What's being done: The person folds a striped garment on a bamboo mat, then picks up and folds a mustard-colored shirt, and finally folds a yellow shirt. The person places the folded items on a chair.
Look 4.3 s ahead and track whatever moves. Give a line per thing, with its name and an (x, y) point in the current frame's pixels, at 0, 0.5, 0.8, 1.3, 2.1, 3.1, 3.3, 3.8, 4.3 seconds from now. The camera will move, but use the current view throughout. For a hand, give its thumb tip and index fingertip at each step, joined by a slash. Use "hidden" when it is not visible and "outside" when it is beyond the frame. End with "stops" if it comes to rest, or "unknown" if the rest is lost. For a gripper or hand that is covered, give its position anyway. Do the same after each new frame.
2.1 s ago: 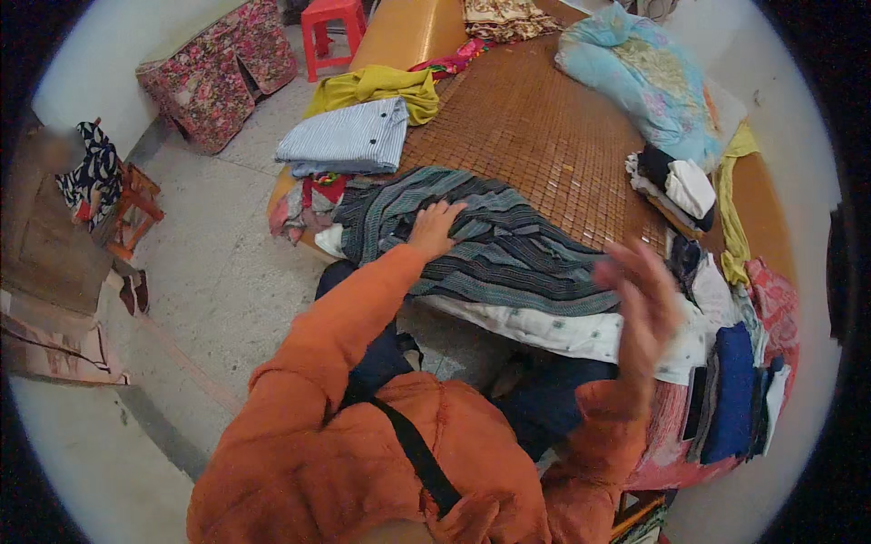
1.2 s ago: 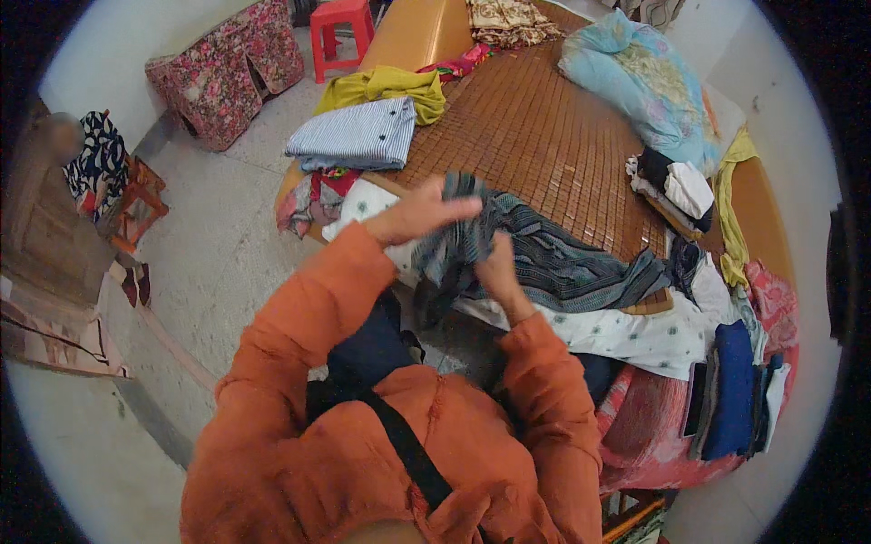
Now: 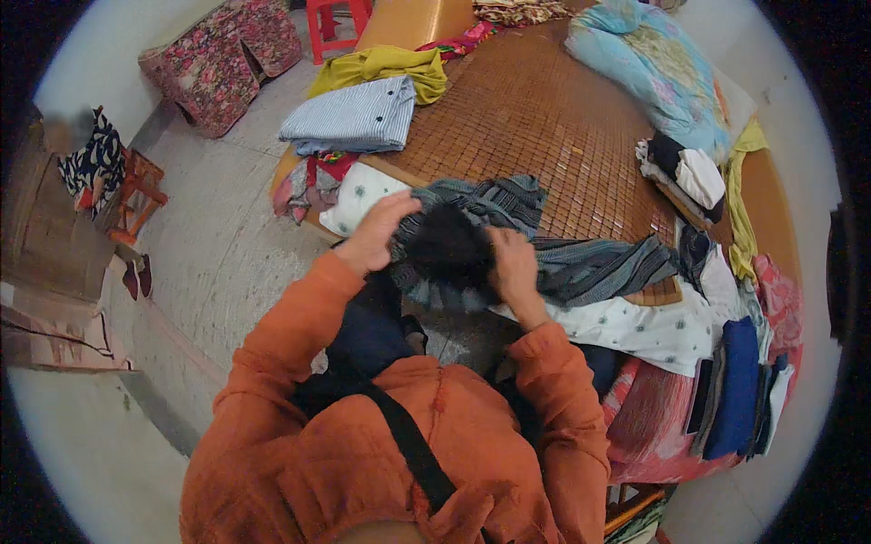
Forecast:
gray, teal and black striped garment: (497, 242) (473, 241) (478, 236) (437, 237) (399, 238) (375, 240) (380, 239) (401, 242) (404, 243)
left hand: (419, 202)/(432, 199) (395, 219)/(393, 208) (452, 245)/(449, 237) (346, 195)/(357, 193) (341, 238)/(338, 228) (310, 202)/(306, 185) (393, 277)/(373, 220) (379, 283)/(388, 268) (383, 304)/(401, 296)
right hand: (500, 258)/(495, 230) (510, 239)/(501, 227) (481, 229)/(473, 222) (464, 194)/(454, 202) (418, 201)/(401, 206) (444, 201)/(425, 199) (426, 209)/(413, 213) (359, 514)/(334, 512) (429, 409)/(416, 406)

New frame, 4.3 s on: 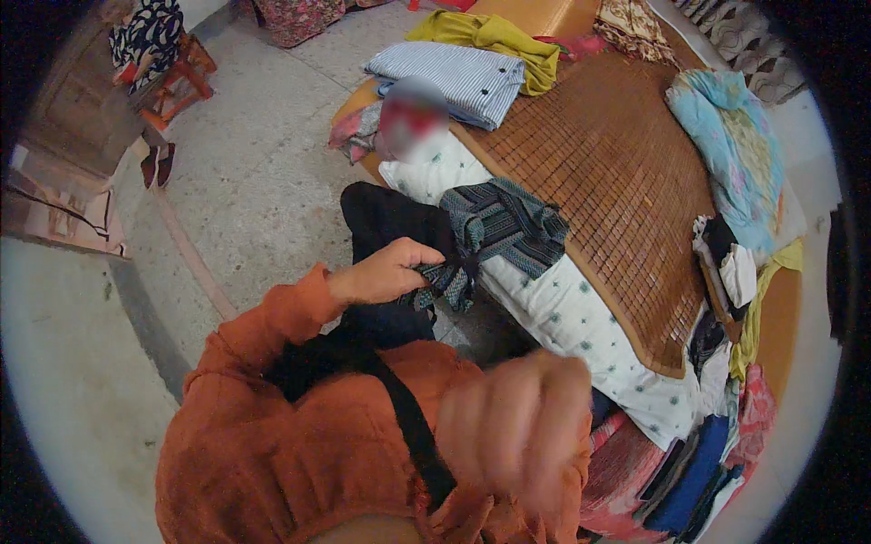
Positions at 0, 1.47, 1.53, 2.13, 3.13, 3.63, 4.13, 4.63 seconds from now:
gray, teal and black striped garment: (476, 234) (550, 348) (560, 353) (652, 238) (702, 213) (702, 194) (705, 182) (724, 217)
left hand: (432, 289)/(453, 286) (517, 335)/(518, 333) (496, 359)/(501, 346) (565, 39)/(575, 33) unknown
right hand: (516, 453)/(506, 450) (583, 407)/(586, 403) (601, 402)/(606, 402) (773, 326)/(776, 316) unknown

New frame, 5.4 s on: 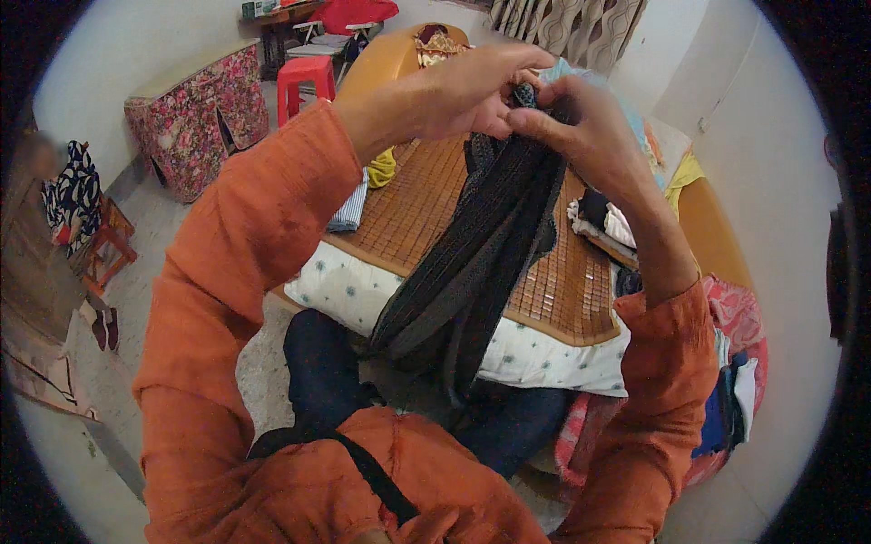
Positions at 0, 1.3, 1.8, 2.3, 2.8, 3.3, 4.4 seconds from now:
gray, teal and black striped garment: (476, 252) (418, 175) (350, 191) (318, 198) (284, 282) (416, 96) (484, 225)
right hand: (526, 106)/(547, 112) (476, 212)/(506, 128) (411, 342)/(395, 321) (425, 302)/(423, 289) (507, 387)/(504, 370) (591, 154)/(584, 131) (457, 331)/(451, 303)

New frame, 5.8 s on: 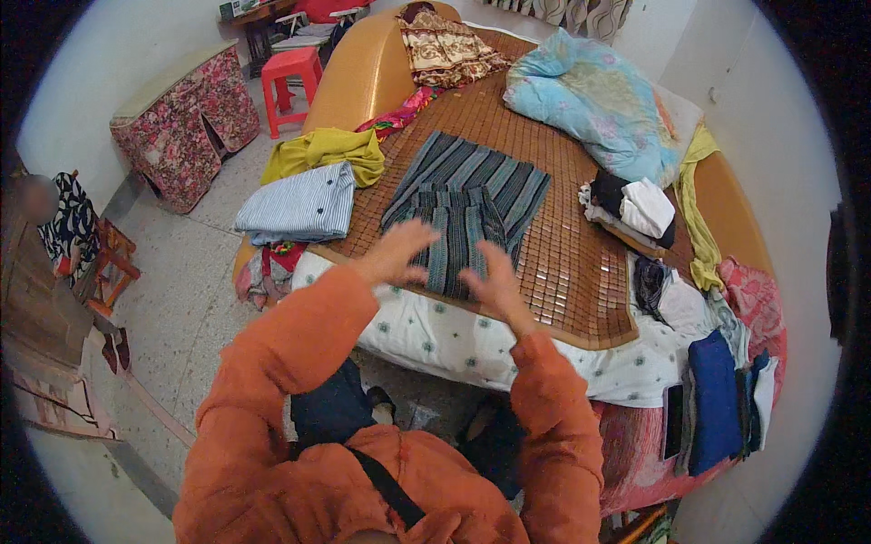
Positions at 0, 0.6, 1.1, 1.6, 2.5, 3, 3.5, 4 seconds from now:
gray, teal and black striped garment: (463, 215) (460, 232) (457, 261) (456, 254) (463, 243) (464, 235) (478, 207) (458, 294)
left hand: (418, 271)/(432, 231) (391, 299)/(410, 290) (408, 256)/(415, 230) (387, 299)/(419, 284) (411, 281)/(422, 254) (391, 265)/(389, 232) (385, 270)/(393, 246) (388, 265)/(395, 245)
right hand: (467, 270)/(482, 241) (487, 325)/(483, 320) (497, 300)/(501, 275) (476, 328)/(468, 303) (475, 294)/(483, 266) (446, 260)/(444, 231) (469, 223)/(467, 198) (471, 279)/(459, 269)

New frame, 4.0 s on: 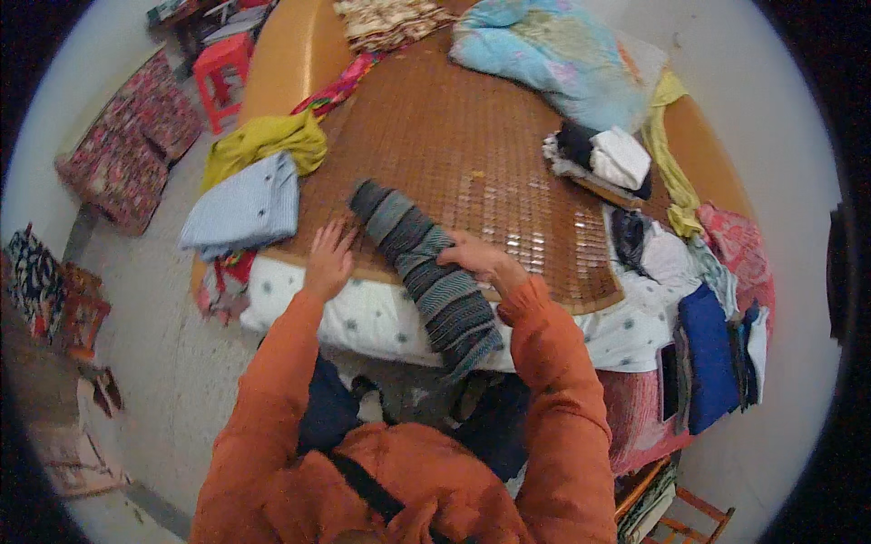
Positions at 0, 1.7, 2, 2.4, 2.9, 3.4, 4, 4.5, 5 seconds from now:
gray, teal and black striped garment: (429, 275) (476, 228) stops
left hand: (350, 255)/(353, 232) (333, 375)/(335, 363) (333, 372)/(340, 364) (329, 371)/(331, 360) (351, 395)/(353, 387) (355, 396)/(359, 388) (361, 397)/(366, 390) (409, 276)/(415, 255) (402, 277)/(409, 253)
right hand: (439, 261)/(425, 250) outside (485, 512)/(486, 506) (503, 406)/(492, 413) (443, 383)/(435, 398) (440, 385)/(433, 401) (438, 388)/(433, 401) (575, 253)/(566, 255) (602, 206)/(601, 216)

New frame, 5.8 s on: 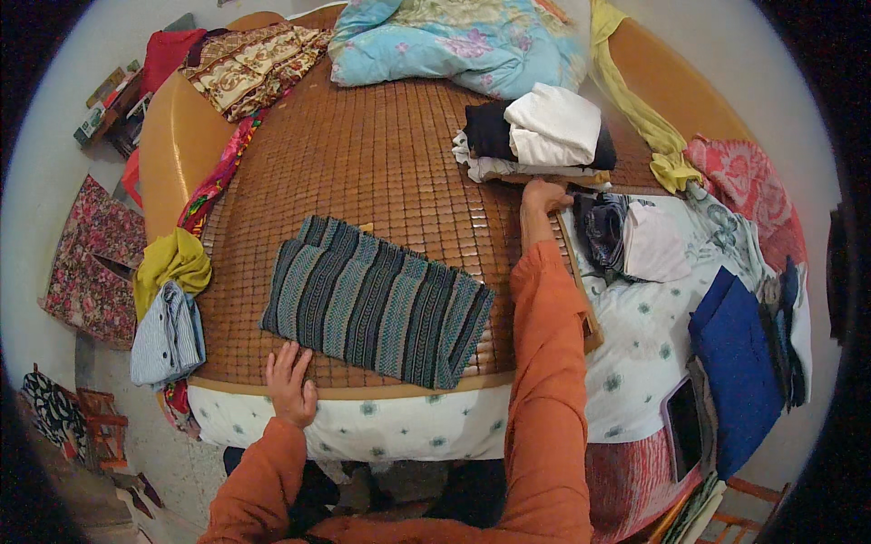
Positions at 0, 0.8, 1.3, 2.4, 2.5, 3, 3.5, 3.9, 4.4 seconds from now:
gray, teal and black striped garment: (377, 302) (377, 302) (377, 302) (377, 302) (377, 302) (290, 360) (333, 421) stops
stack of folded white, black, gray and mustard clothes: (540, 136) (532, 134) (538, 135) (427, 253) (399, 290) (364, 336) (367, 328) (364, 294) (363, 297)
left hand: (310, 381)/(308, 353) (310, 382)/(308, 355) (311, 381)/(310, 354) (315, 377)/(310, 352) (316, 375)/(308, 353) (330, 403)/(325, 378) (354, 395)/(352, 363) (344, 356)/(340, 315) (341, 354)/(327, 306)
right hand: (551, 180)/(553, 177) (521, 155)/(525, 167) (519, 162)/(529, 173) (385, 306)/(378, 312) (359, 347)/(355, 350) (415, 411)/(410, 405) (445, 360)/(413, 337) (390, 327)/(403, 311) (405, 322)/(400, 304)

